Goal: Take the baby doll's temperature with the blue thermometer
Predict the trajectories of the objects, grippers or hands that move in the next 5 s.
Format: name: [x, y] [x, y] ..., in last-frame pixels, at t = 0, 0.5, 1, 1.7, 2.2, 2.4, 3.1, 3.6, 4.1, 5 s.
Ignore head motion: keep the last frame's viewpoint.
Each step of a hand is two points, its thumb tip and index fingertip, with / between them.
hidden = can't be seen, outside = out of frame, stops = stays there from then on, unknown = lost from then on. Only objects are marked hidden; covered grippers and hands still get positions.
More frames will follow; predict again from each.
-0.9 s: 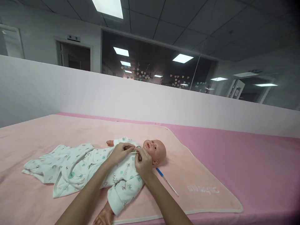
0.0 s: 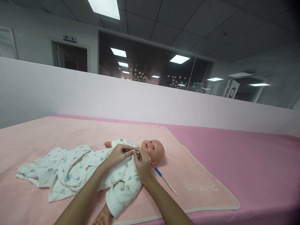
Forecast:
white patterned baby onesie: [88, 169] [89, 168] [89, 169] [89, 169] [89, 169] [89, 169] [96, 173] stops
left hand: [134, 152]/[138, 149] [131, 152]/[137, 150] [133, 151]/[137, 152] [133, 151]/[134, 152] [132, 152]/[134, 152] [131, 152]/[135, 148] [124, 150]/[126, 149] [123, 163]/[127, 153] [122, 159]/[124, 150] [120, 158]/[125, 148]
right hand: [137, 152]/[134, 149] [136, 153]/[134, 148] [138, 153]/[135, 149] [139, 154]/[135, 156] [138, 153]/[132, 152] [137, 154]/[131, 151] [134, 154]/[132, 155] [134, 154]/[132, 150] [124, 154]/[123, 154] [125, 154]/[124, 155]

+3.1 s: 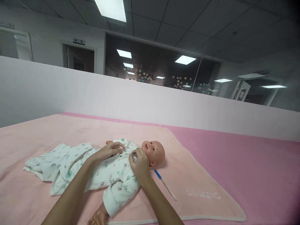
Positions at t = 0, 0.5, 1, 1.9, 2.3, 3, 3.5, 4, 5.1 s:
left hand: [124, 149]/[126, 149] [122, 162]/[126, 152] [121, 159]/[124, 150] [119, 157]/[125, 148] [119, 157]/[125, 149] [121, 153]/[124, 148] [107, 165]/[114, 156] [106, 162]/[112, 156] [100, 163]/[110, 154]
right hand: [134, 154]/[132, 155] [134, 155]/[132, 150] [123, 154]/[122, 154] [125, 154]/[124, 155] [125, 153]/[123, 154] [122, 156]/[121, 152] [121, 155]/[119, 155] [122, 155]/[119, 156] [126, 153]/[122, 151]

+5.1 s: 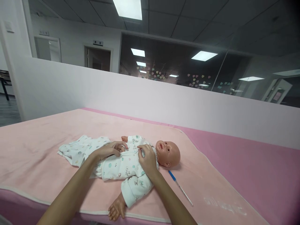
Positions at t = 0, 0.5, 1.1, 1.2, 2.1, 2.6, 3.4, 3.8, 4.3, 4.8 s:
blue-tipped thermometer: [180, 187] [180, 187] [180, 187] [180, 187] [180, 187] [180, 187] [181, 188] [163, 163] [134, 145] [161, 126]
left hand: [118, 157]/[127, 150] [123, 153]/[128, 152] [123, 154]/[130, 148] [123, 154]/[130, 148] [124, 160]/[125, 158] [126, 155]/[124, 155] [128, 148]/[127, 149] [126, 145]/[126, 148] [127, 143]/[128, 144] [124, 135]/[129, 137]
right hand: [142, 150]/[137, 149] [142, 150]/[138, 148] [142, 150]/[137, 149] [142, 150]/[137, 149] [142, 150]/[137, 150] [142, 151]/[137, 150] [186, 196]/[186, 196] [177, 175]/[173, 176] [141, 142]/[137, 145] [155, 120]/[145, 131]

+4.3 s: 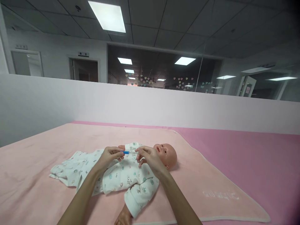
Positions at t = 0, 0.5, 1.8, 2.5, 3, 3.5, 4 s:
blue-tipped thermometer: [132, 153] [155, 131] [179, 178] [179, 185] stops
left hand: [125, 152]/[126, 153] [120, 144]/[126, 145] [146, 156]/[148, 157] [145, 159]/[147, 158] [146, 154]/[147, 156] [137, 150]/[138, 153] [136, 160]/[137, 159]
right hand: [138, 149]/[135, 153] [149, 126]/[141, 137] [187, 189]/[174, 178] [150, 158]/[144, 149] [148, 158]/[144, 149] [150, 156]/[145, 151] [146, 158]/[141, 156]

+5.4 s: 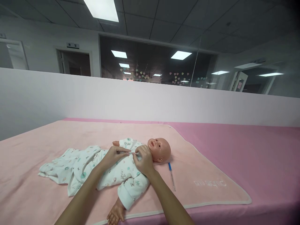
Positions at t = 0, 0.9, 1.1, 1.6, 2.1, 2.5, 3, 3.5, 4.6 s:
white patterned baby onesie: [105, 174] [106, 175] [106, 176] [108, 174] [109, 177] [109, 177] [109, 177] [109, 177] [103, 167]
left hand: [130, 153]/[132, 152] [123, 146]/[121, 154] [119, 152]/[116, 161] [116, 160]/[114, 162] [116, 161]/[116, 161] [115, 161]/[116, 161] [115, 160]/[116, 158] [115, 158]/[115, 158] [138, 152]/[143, 149]

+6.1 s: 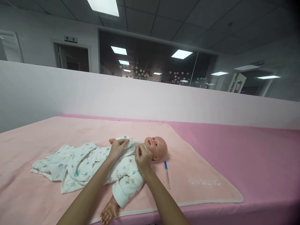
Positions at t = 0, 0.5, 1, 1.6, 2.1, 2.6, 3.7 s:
blue-tipped thermometer: [168, 175] [168, 175] [168, 175] [168, 175] [168, 177] [138, 144] hidden
right hand: [138, 147]/[136, 150] [139, 147]/[136, 149] [142, 147]/[137, 147] [172, 182]/[173, 183] [175, 187]/[173, 189] [146, 145]/[142, 146] [137, 148]/[134, 148]

